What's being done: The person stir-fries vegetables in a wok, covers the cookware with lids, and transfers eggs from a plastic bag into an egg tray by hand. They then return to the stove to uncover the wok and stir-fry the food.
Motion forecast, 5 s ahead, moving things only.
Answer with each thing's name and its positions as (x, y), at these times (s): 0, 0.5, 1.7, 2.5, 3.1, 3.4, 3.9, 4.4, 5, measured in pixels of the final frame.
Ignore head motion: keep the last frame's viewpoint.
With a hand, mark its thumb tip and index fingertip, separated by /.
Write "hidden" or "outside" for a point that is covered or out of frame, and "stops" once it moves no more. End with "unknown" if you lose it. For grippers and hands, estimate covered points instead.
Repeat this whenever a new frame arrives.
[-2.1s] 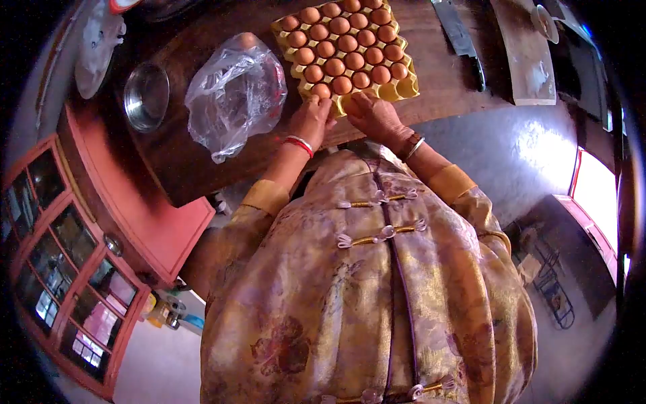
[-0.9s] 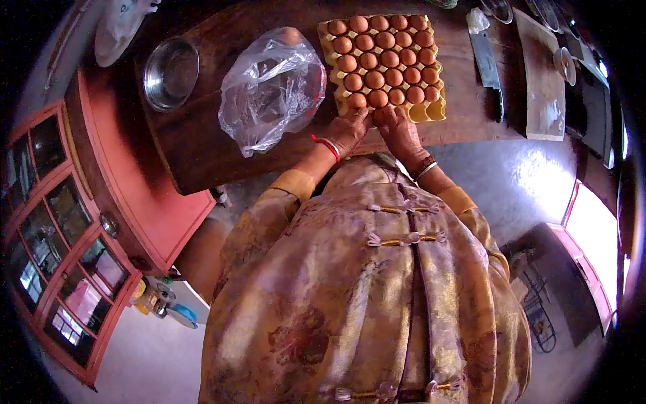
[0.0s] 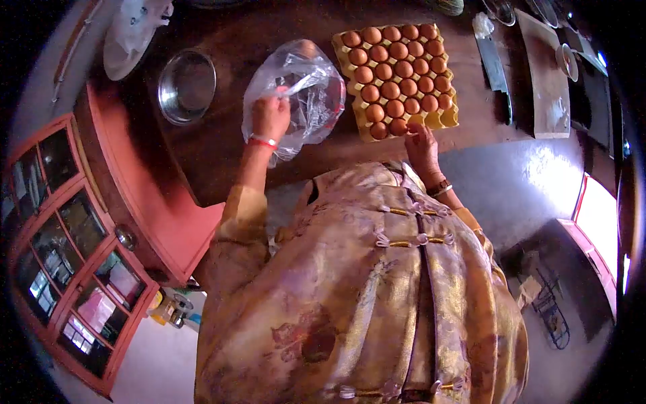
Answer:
brown egg: (307, 48) (313, 52) (335, 108) (423, 127) (417, 123) (417, 127) (417, 127) hidden hidden
clear plastic bag: (295, 99) (303, 84) (274, 77) stops
left hand: (286, 99)/(285, 96) (319, 47)/(316, 44) (335, 117)/(334, 95) (404, 135)/(402, 120) (380, 144)/(378, 131) (390, 146)/(386, 143) (500, 190)/(488, 186) (563, 204)/(557, 198) (609, 174)/(608, 172)
right hand: (407, 135)/(409, 128) (394, 143)/(392, 134) (355, 110)/(345, 96) (421, 134)/(426, 121) (418, 130)/(421, 120) (430, 140)/(433, 131) (502, 203)/(501, 206) (558, 218)/(554, 222) (587, 202)/(587, 201)

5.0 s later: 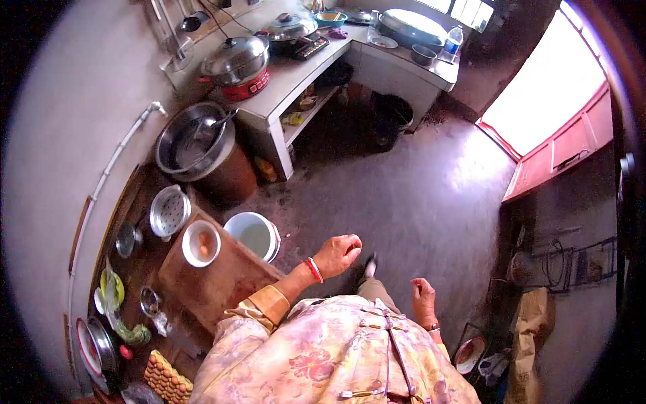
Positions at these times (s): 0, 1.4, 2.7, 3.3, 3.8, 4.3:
steel wok lid with red knob: (289, 26) (286, 26) (267, 213) (261, 296) (248, 296) (241, 247)
left hand: (358, 248)/(357, 247) (287, 16)/(279, 15) (259, 212)/(260, 232) (251, 305)/(261, 317) (229, 302)/(230, 313) (257, 57)/(255, 58)
right hand: (416, 283)/(415, 281) (332, 24)/(329, 23) (304, 8)/(301, 8) (275, 16)/(271, 17) (274, 26)/(270, 27) (303, 19)/(299, 18)

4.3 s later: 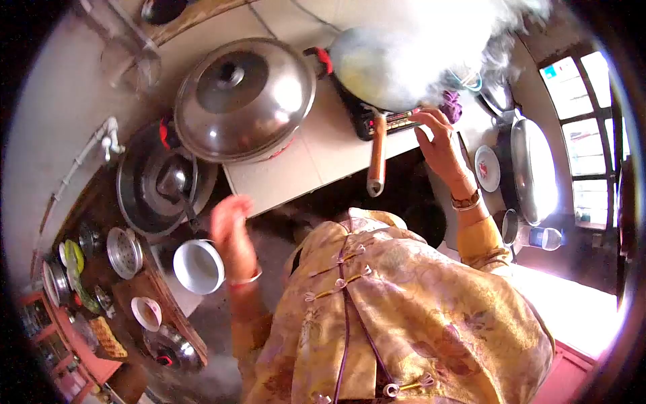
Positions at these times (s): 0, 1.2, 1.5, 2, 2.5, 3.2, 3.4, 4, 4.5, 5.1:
black wok with wooden handle: (382, 69) (420, 103) (417, 112) (405, 105) (397, 102) (390, 105) (390, 105) (396, 103) (389, 104) (382, 106)
wooden spatula: hidden (439, 127) (440, 132) (441, 139) (442, 146) (413, 109) (421, 121) (419, 119) (410, 107) (400, 94)
sliced yellow-green vegetables: (367, 73) (414, 104) (406, 103) (395, 102) (383, 100) (357, 104) (360, 111) (359, 113) stops
left hand: (240, 216)/(240, 202) (408, 187)/(399, 175) (403, 191)/(400, 186) (399, 191)/(393, 188) (391, 186)/(384, 182) (378, 195)/(375, 183) stops
right hand: (421, 127)/(415, 116) (470, 141)/(459, 133) (431, 148)/(421, 139) (459, 141)/(452, 131) (457, 141)/(450, 138) (427, 116)/(423, 115) (447, 129)/(442, 127) (441, 125)/(433, 121) (447, 117)/(442, 109) (440, 103)/(433, 99)

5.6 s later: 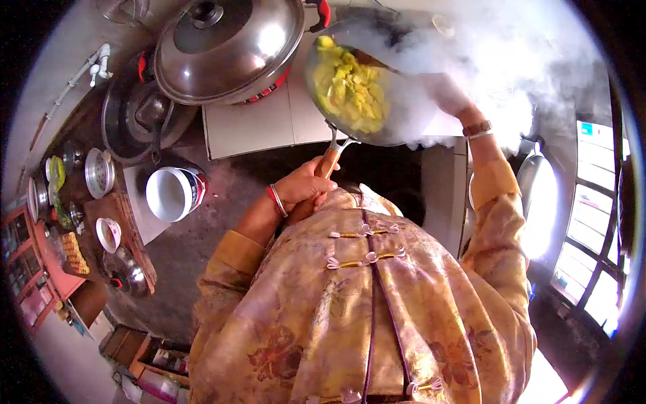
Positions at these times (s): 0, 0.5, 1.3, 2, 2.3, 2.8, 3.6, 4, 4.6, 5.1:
wooden spatula: (389, 69) (406, 124) (379, 84) (407, 88) (415, 90) (432, 95) (380, 116) (437, 138) (445, 135) (447, 95)
sliced yellow-green vegetables: (348, 86) (342, 85) (357, 93) (354, 101) (358, 99) (360, 98) (354, 93) (355, 87) (359, 75) (350, 75)
right hand: (430, 89)/(421, 77) (434, 138)/(427, 133) (429, 98)/(417, 88) (447, 105)/(435, 95) (461, 81)/(454, 77) (472, 105)/(463, 102) (420, 132)/(412, 127) (468, 153)/(458, 141) (475, 141)/(473, 132) (471, 116)/(464, 108)

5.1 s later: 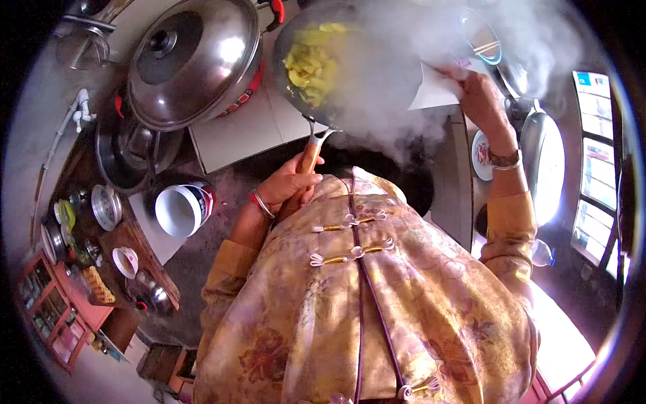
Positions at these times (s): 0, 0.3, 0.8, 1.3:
black wok with wooden handle: (345, 69) (342, 64) (342, 66) (350, 47)
wooden spatula: (422, 63) (398, 74) (356, 97) (395, 93)
sliced yellow-green vegetables: (315, 64) (314, 54) (315, 69) (326, 53)
left hand: (321, 176)/(324, 163) (322, 177)/(322, 164) (321, 175)/(323, 163) (327, 146)/(326, 129)
right hand: (453, 80)/(443, 72) (426, 78)/(418, 75) (400, 121)/(391, 111) (432, 111)/(427, 105)

